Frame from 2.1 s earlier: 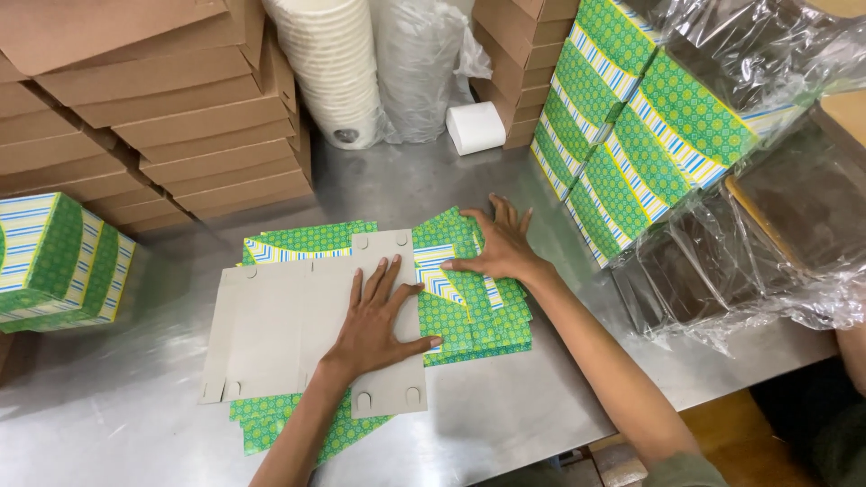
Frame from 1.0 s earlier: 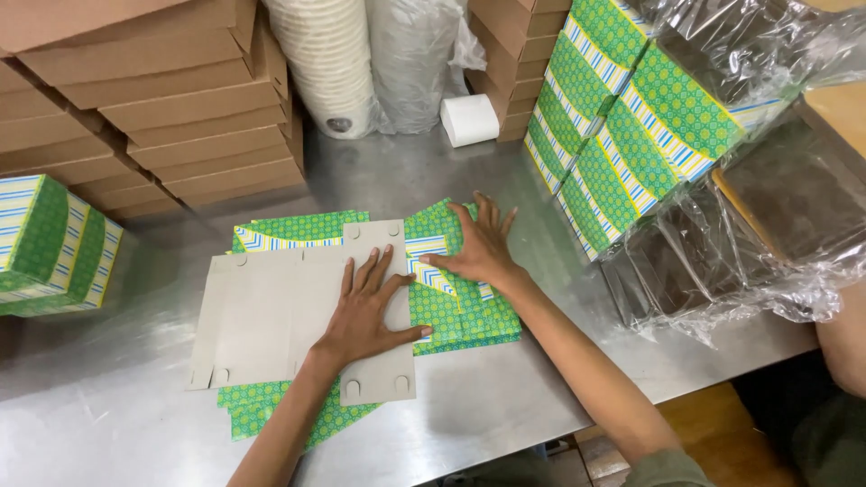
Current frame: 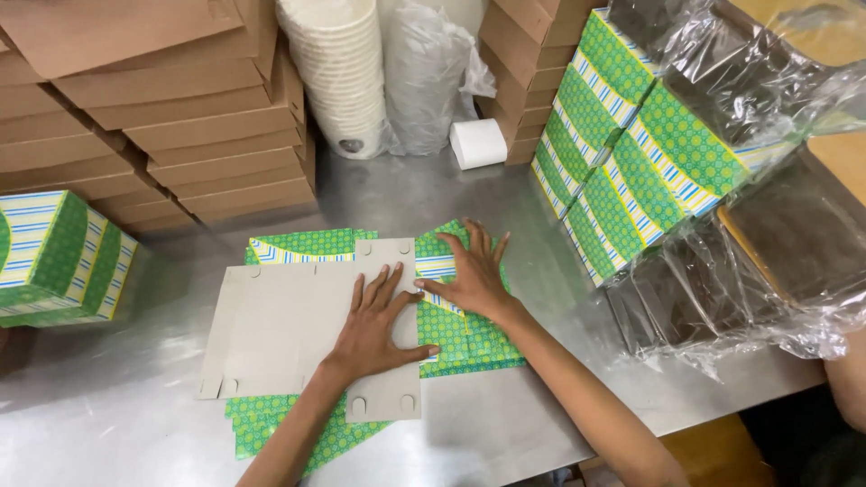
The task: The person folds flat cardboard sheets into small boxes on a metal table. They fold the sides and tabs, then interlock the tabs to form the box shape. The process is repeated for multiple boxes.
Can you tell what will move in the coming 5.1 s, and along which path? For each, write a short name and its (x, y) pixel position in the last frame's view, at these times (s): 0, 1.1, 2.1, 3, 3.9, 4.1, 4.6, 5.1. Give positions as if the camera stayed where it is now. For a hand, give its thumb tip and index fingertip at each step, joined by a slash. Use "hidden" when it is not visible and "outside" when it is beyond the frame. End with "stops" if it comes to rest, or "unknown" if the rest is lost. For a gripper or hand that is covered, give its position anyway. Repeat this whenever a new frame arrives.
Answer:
green patterned cardboard box blank: (332, 326) (327, 325) (340, 321) (360, 338) (357, 345) stops
left hand: (438, 353)/(424, 300) (441, 301)/(443, 270) (413, 242)/(407, 229) (392, 272)/(401, 244) (414, 328)/(426, 306) (414, 328)/(427, 304) (426, 345)/(428, 303) (428, 345)/(429, 303)
right hand: (419, 282)/(439, 237) (457, 299)/(475, 311) (451, 349)/(428, 274) (457, 343)/(439, 335) (439, 344)/(440, 313) (442, 346)/(442, 299) (425, 365)/(427, 283) (454, 354)/(456, 265)

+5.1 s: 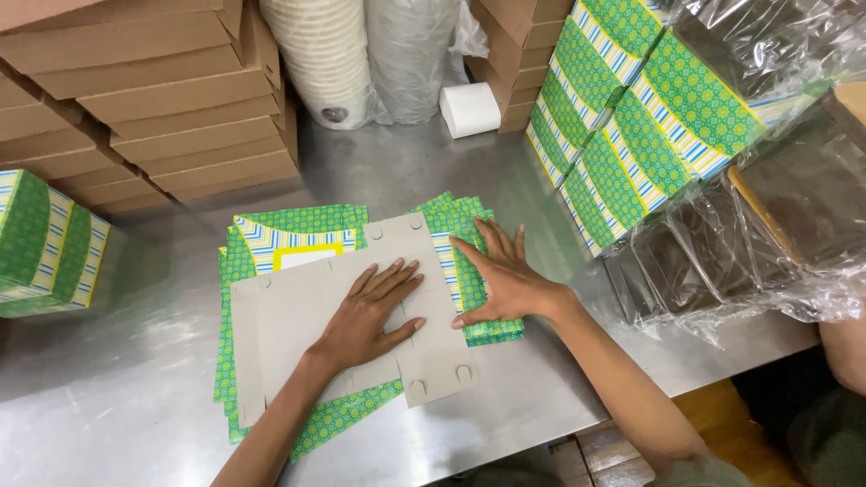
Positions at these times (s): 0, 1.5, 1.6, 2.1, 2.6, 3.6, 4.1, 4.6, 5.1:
left hand: (423, 322)/(423, 279) (425, 323)/(426, 281) (424, 325)/(425, 283) (422, 333)/(423, 298) (424, 332)/(417, 303) (422, 332)/(418, 304) (388, 301)/(403, 273) (415, 246)/(408, 223) (400, 242)/(415, 222)
right hand: (450, 329)/(450, 239) (420, 346)/(427, 254) (414, 344)/(416, 267) (431, 281)/(415, 268) (443, 284)/(423, 273) (448, 282)/(427, 272) (451, 288)/(437, 275) (455, 387)/(436, 361) (456, 381)/(424, 396)

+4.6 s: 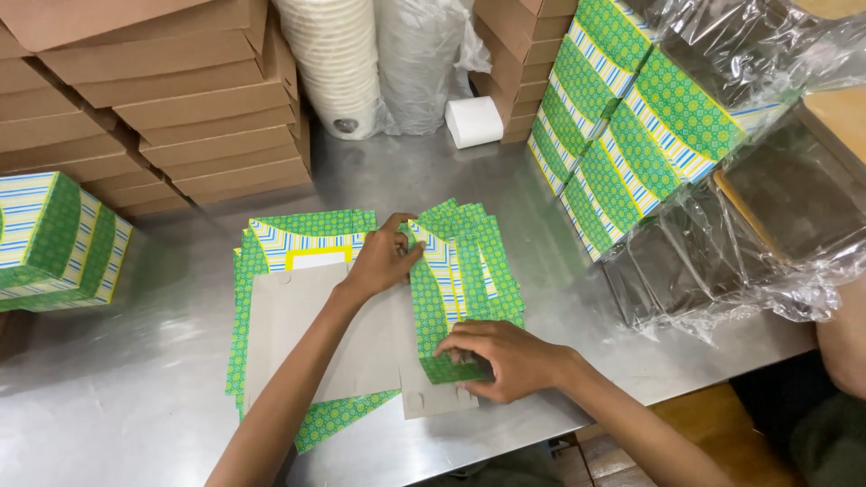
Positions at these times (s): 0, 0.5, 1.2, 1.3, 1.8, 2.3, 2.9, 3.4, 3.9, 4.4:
green patterned cardboard box blank: (372, 327) (371, 326) (388, 319) (386, 321) (388, 318) (403, 286) (451, 298) (406, 309) (401, 316) (398, 321)
left hand: (422, 249)/(415, 227) (407, 245)/(422, 227) (428, 248)/(418, 233) (434, 250)/(427, 236) (446, 247)/(445, 241) (425, 168)/(423, 155) (422, 330)/(425, 286) (350, 265)/(359, 225) (439, 344)/(421, 271) (439, 342)/(419, 268)
right hand: (459, 381)/(442, 357) (460, 377)/(429, 392) (523, 354)/(511, 347) (521, 351)/(510, 343) (507, 321)/(500, 341) (487, 289)/(473, 262) (563, 270)/(552, 258) (451, 280)/(441, 290) (439, 287)/(431, 262) (454, 343)/(446, 300)

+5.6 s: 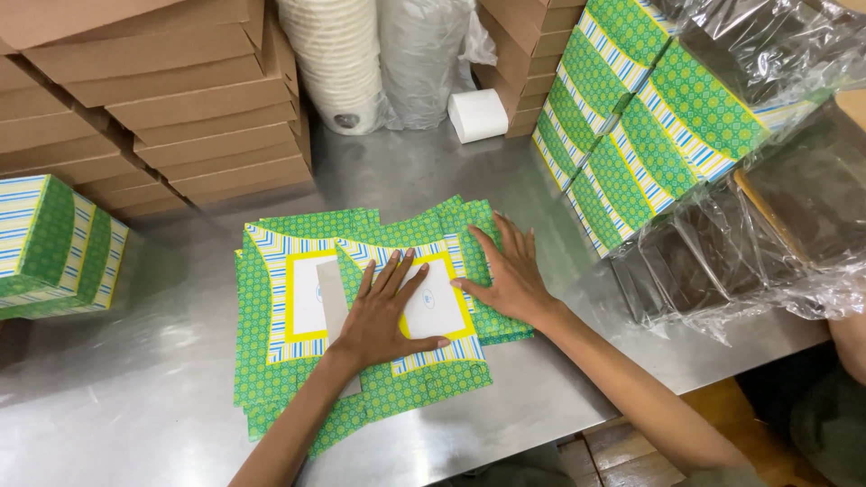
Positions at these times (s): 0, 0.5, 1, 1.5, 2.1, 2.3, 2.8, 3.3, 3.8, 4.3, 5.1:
green patterned cardboard box blank: (407, 321) (408, 320) (408, 322) (408, 323) (406, 321) (405, 321) (406, 321) (396, 316) (398, 314) (408, 310) (431, 289)
left hand: (451, 345)/(427, 270) (450, 346)/(429, 270) (449, 345)/(428, 270) (448, 345)/(428, 270) (448, 346)/(428, 271) (447, 346)/(427, 271) (440, 333)/(422, 266) (327, 283)/(327, 272) (358, 292)/(346, 277) (381, 253)/(385, 254) (421, 245)/(394, 232)
right hand: (452, 282)/(470, 227) (468, 312)/(477, 255) (443, 248)/(458, 206) (463, 307)/(473, 254) (454, 286)/(460, 241) (445, 257)/(455, 216) (461, 297)/(460, 252) (425, 305)/(417, 269) (425, 303)/(417, 267) (440, 283)/(428, 254) (484, 241)/(466, 222)

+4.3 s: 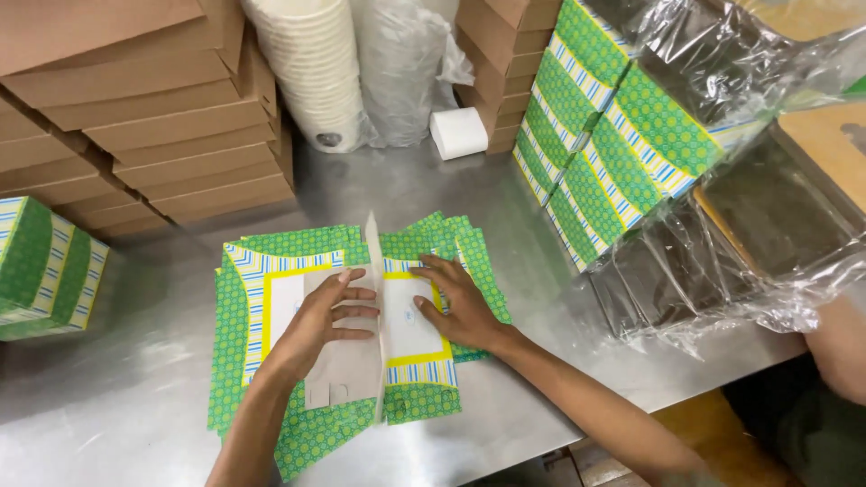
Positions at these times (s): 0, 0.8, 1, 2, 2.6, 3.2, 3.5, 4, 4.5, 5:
green patterned cardboard box blank: (386, 327) (408, 307) (415, 311) (448, 316) (406, 299) (411, 306) (432, 300) (439, 303) (434, 305) (431, 303)
left hand: (354, 271)/(363, 272) (396, 263)/(372, 250) (420, 248)/(398, 242) (359, 337)/(323, 295) (310, 322)/(284, 276) (305, 291)/(334, 278) (343, 271)/(367, 270) (396, 319)/(390, 293) (408, 343)/(383, 284) (416, 425)/(390, 353)
right hand: (419, 300)/(407, 271) (460, 258)/(444, 239) (461, 266)/(451, 256) (465, 293)/(451, 257) (413, 327)/(393, 288) (388, 338)/(367, 309) (397, 339)/(373, 320) (472, 239)/(462, 214) (402, 310)/(400, 268) (405, 311)/(399, 265)

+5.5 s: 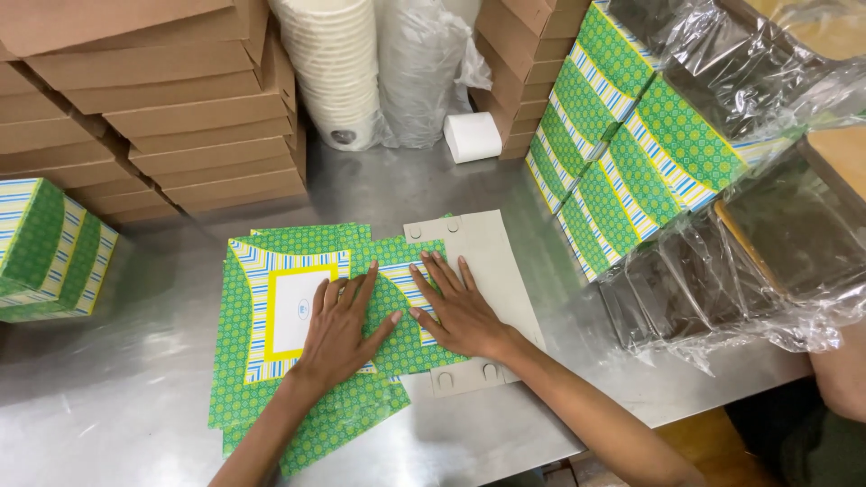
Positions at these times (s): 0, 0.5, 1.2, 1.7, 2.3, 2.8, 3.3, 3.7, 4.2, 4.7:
green patterned cardboard box blank: (444, 304) (444, 304) (444, 304) (444, 304) (439, 300) (435, 302) (453, 305) (418, 329) (406, 318) (418, 318)
left hand: (399, 316)/(376, 263) (410, 332)/(384, 275) (414, 404)/(390, 337) (399, 320)/(375, 273) (390, 318)/(361, 261) (379, 308)/(356, 248) (354, 280)/(384, 259) (353, 261)/(400, 264) (277, 289)/(276, 280) (446, 354)/(446, 308)
right hand: (413, 313)/(409, 266) (412, 312)/(410, 266) (413, 312)/(409, 265) (412, 311)/(410, 270) (469, 284)/(460, 270) (442, 286)/(453, 267) (430, 268)/(423, 253) (456, 271)/(418, 239) (515, 248)/(505, 240) (506, 262)/(501, 260)

